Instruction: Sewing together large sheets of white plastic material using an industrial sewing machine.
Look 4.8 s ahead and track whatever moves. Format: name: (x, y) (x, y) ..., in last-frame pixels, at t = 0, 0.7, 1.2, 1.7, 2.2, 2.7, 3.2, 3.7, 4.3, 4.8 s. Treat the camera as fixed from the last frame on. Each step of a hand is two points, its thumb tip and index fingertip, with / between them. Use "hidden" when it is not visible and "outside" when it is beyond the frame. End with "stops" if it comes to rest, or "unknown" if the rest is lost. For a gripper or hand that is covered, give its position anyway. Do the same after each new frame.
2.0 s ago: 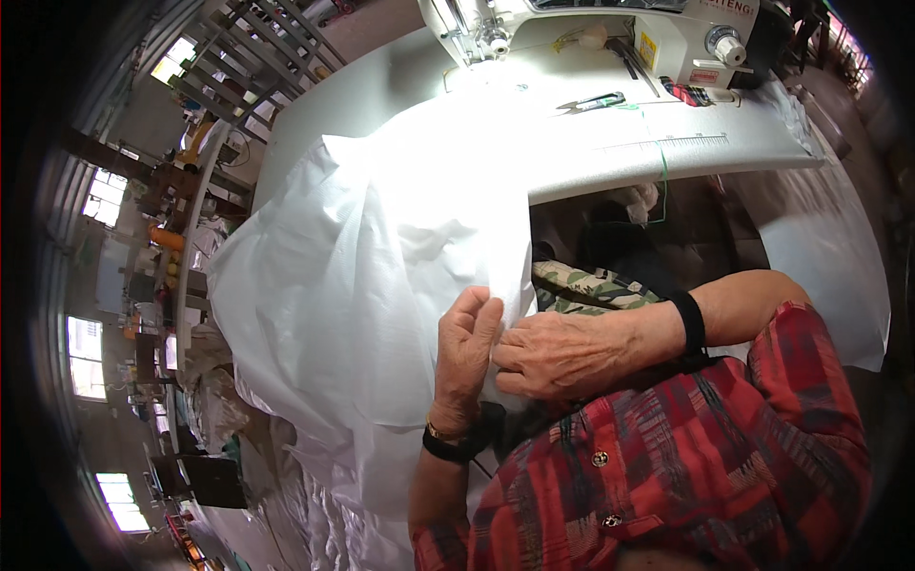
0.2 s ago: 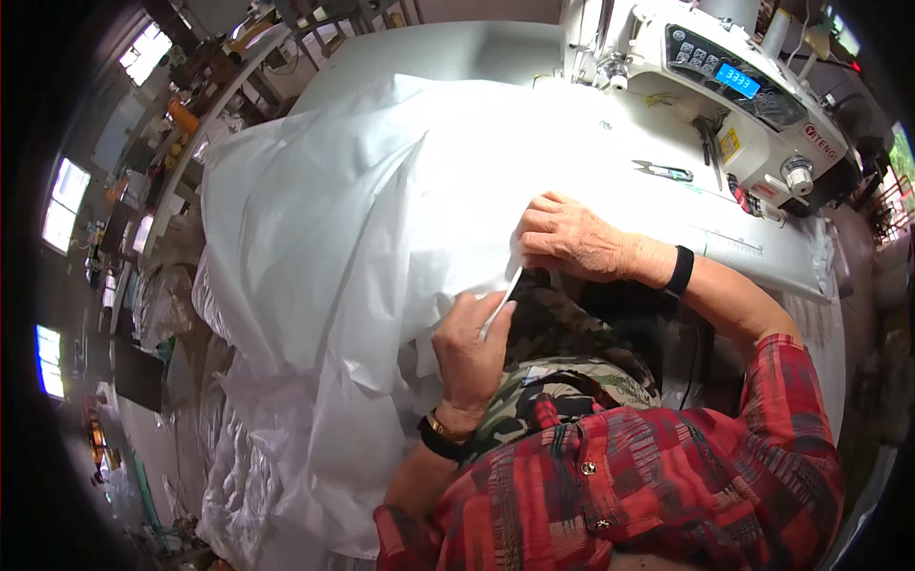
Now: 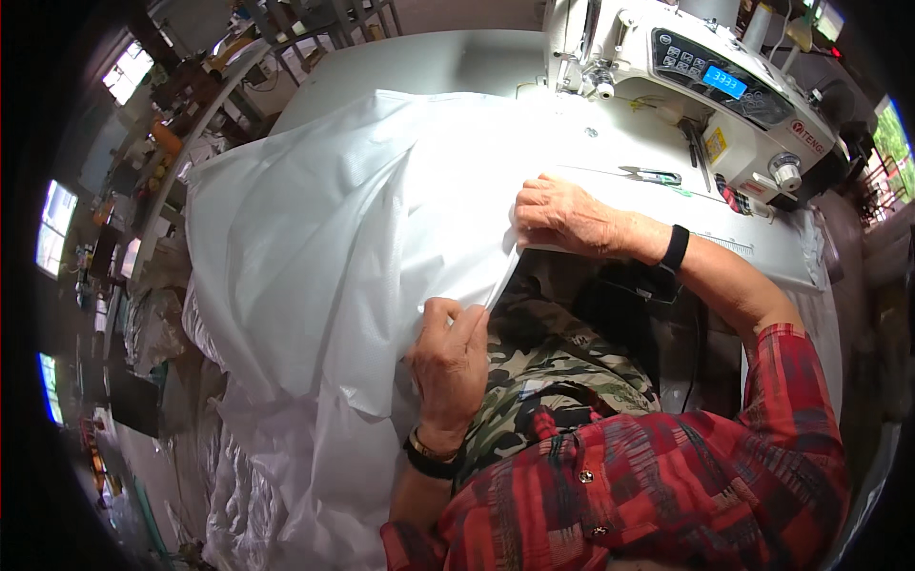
large white plastic sheeting: (369, 271) (380, 256) (394, 238) (402, 205) (386, 190) (374, 239) (390, 241) (391, 249) (394, 240) (411, 262)
left hand: (477, 317)/(478, 309) (489, 333)/(494, 312) (541, 323)/(540, 324) (552, 234)/(543, 237) (555, 172)/(545, 174) (452, 393)/(449, 366) (234, 363)/(217, 360) (424, 350)/(406, 346) (413, 422)/(417, 410) (514, 391)/(499, 367)
right hand: (525, 246)/(531, 232) (545, 175)/(553, 156) (558, 183)/(566, 161) (557, 175)/(559, 154) (566, 164)/(556, 150) (522, 311)/(536, 287) (556, 354)/(560, 342) (544, 351)/(545, 339) (507, 343)/(497, 368) (503, 445)/(505, 431)

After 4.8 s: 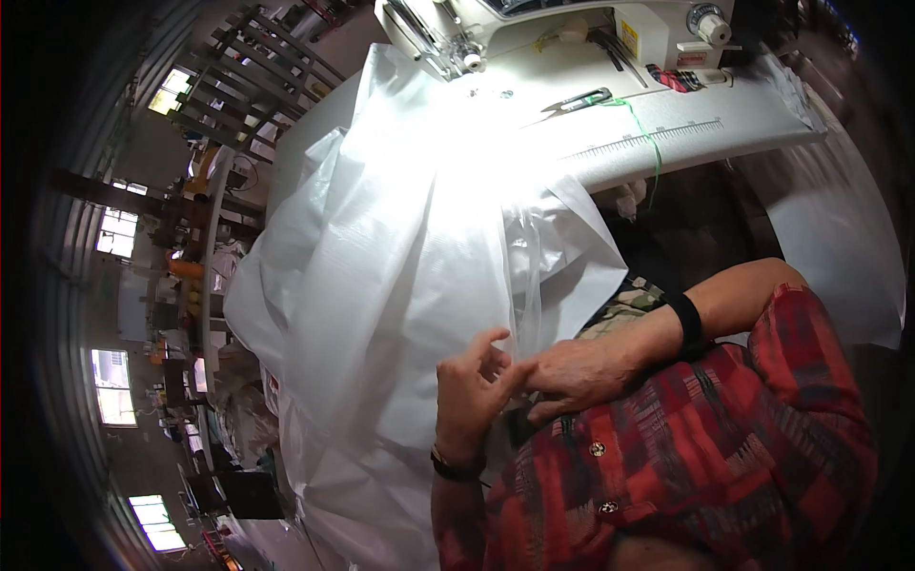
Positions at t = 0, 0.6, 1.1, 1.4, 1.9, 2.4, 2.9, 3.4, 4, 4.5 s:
large white plastic sheeting: (393, 285) (399, 310) (401, 290) (406, 294) (401, 317) (388, 340) (386, 342) (337, 228) (376, 328) (378, 353)
left hand: (523, 359)/(507, 341) (480, 339)/(485, 330) (513, 338)/(520, 329) (524, 331)/(525, 339) (502, 354)/(498, 356) (504, 356)/(506, 346) (497, 349)/(498, 356) (396, 328)/(399, 326) (502, 351)/(501, 345) (507, 342)/(495, 323)
right hand: (527, 411)/(534, 397) (574, 320)/(554, 303) (541, 380)/(535, 369) (563, 395)/(552, 385) (614, 301)/(607, 290) (545, 416)/(542, 399) (541, 409)/(528, 402) (401, 337)/(394, 310) (511, 298)/(512, 287) (509, 311)/(500, 304)

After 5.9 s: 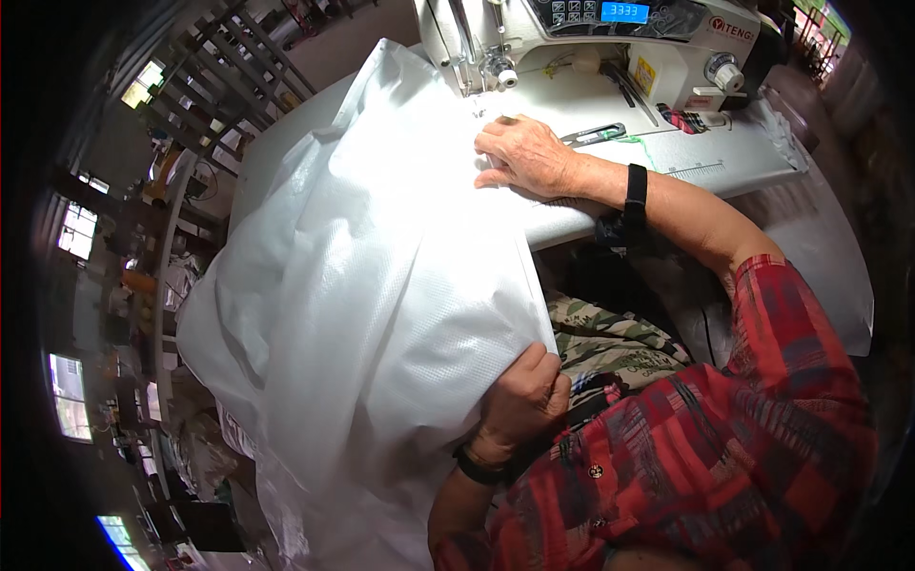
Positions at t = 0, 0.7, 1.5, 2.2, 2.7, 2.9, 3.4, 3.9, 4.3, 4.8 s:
large white plastic sheeting: (365, 285) (337, 272) (347, 304) (368, 297) (367, 303) (367, 298) (368, 303) (405, 308) (383, 331) (390, 357)
left hand: (556, 369)/(554, 376) (514, 226)/(503, 233) (490, 349)/(461, 338) (433, 461)/(433, 466) (378, 486)/(365, 474) (357, 508)/(336, 489) (346, 446)/(342, 455) (537, 393)/(522, 374) (499, 385)/(500, 376) (533, 372)/(526, 355)
right hand: (481, 187)/(489, 155) (492, 186)/(497, 159) (531, 241)/(517, 215) (608, 286)/(617, 294) (472, 226)/(438, 230) (467, 263)/(415, 275) (546, 325)/(535, 336) (570, 487)/(535, 471) (590, 298)/(610, 266) (609, 323)/(620, 318)

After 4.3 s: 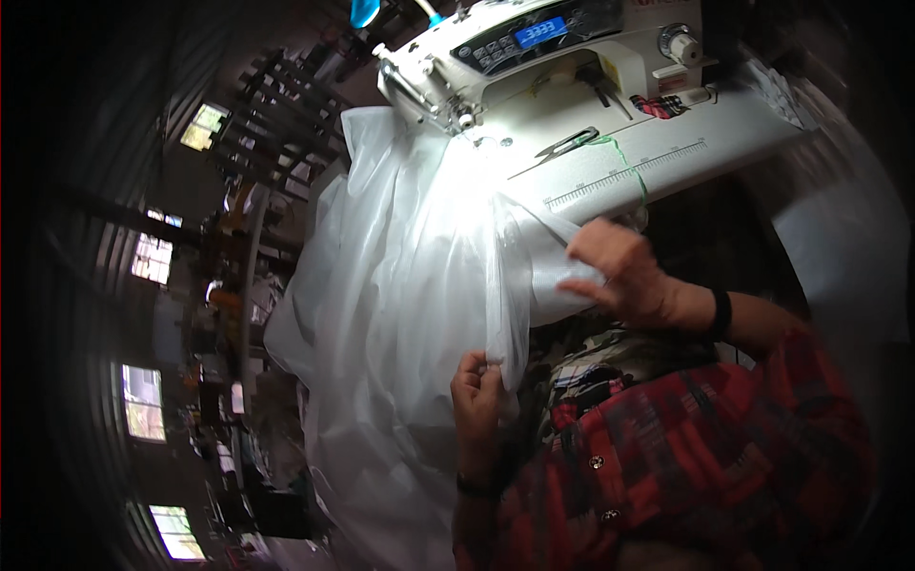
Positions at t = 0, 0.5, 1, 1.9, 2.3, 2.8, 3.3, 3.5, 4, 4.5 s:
large white plastic sheeting: (400, 317) (406, 335) (398, 356) (384, 317) (402, 352) (413, 377) (411, 389) stops
left hand: (497, 363)/(501, 356) (518, 351)/(514, 337) (526, 348)/(529, 335) (485, 348)/(484, 348) (518, 356)/(515, 351) (573, 389)/(566, 350) (512, 347)/(522, 335) (520, 342)/(524, 327) (516, 343)/(523, 329) (518, 338)/(530, 341)
right hand: (563, 288)/(580, 258) (581, 309)/(588, 303) (530, 341)/(524, 332) (451, 375)/(439, 366) (545, 324)/(529, 314) (541, 331)/(524, 329) (544, 333)/(520, 330) (545, 330)/(522, 327) (536, 332)/(515, 333) (540, 335)/(526, 336)

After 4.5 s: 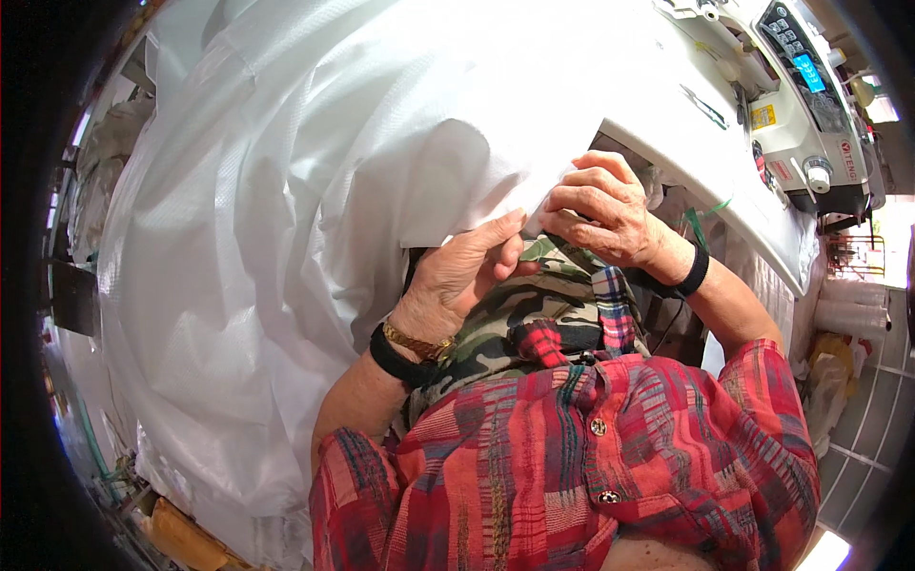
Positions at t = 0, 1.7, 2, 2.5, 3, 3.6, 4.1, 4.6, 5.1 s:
large white plastic sheeting: (315, 188) (325, 174) (340, 141) (388, 95) (385, 75) (387, 51) (422, 29) (431, 10) outside
left hand: (516, 211)/(527, 224) (522, 221)/(548, 244) (589, 323)/(600, 283) (518, 220)/(531, 209) (549, 217)/(558, 217) (512, 192)/(512, 191) (558, 229)/(560, 226) (580, 181)/(585, 173) (625, 86)/(615, 82)
right hand: (558, 230)/(548, 220) (561, 229)/(550, 213) (562, 234)/(556, 218) (564, 216)/(563, 199) (572, 184)/(583, 169) (596, 96)/(597, 93) (597, 53)/(615, 34) (609, 59)/(621, 51) (621, 45)/(621, 45)

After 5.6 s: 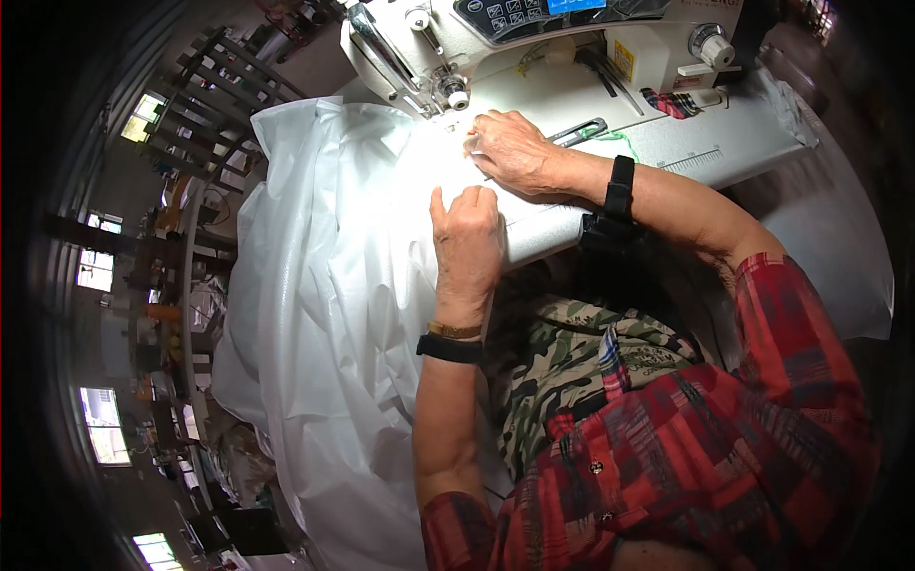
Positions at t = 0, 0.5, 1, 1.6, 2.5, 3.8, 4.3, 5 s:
left hand: (489, 209)/(488, 207) (473, 173)/(474, 177) (471, 208)/(463, 209) (474, 223)/(469, 212) (463, 216)/(466, 206) (444, 167)/(445, 172) (456, 195)/(460, 197) (444, 160)/(449, 161)
right hand: (475, 158)/(475, 155) (473, 161)/(470, 159) (477, 165)/(473, 170) (482, 162)/(467, 175) (477, 171)/(475, 180) (457, 115)/(462, 120) (458, 113)/(463, 121) (478, 128)/(481, 130)

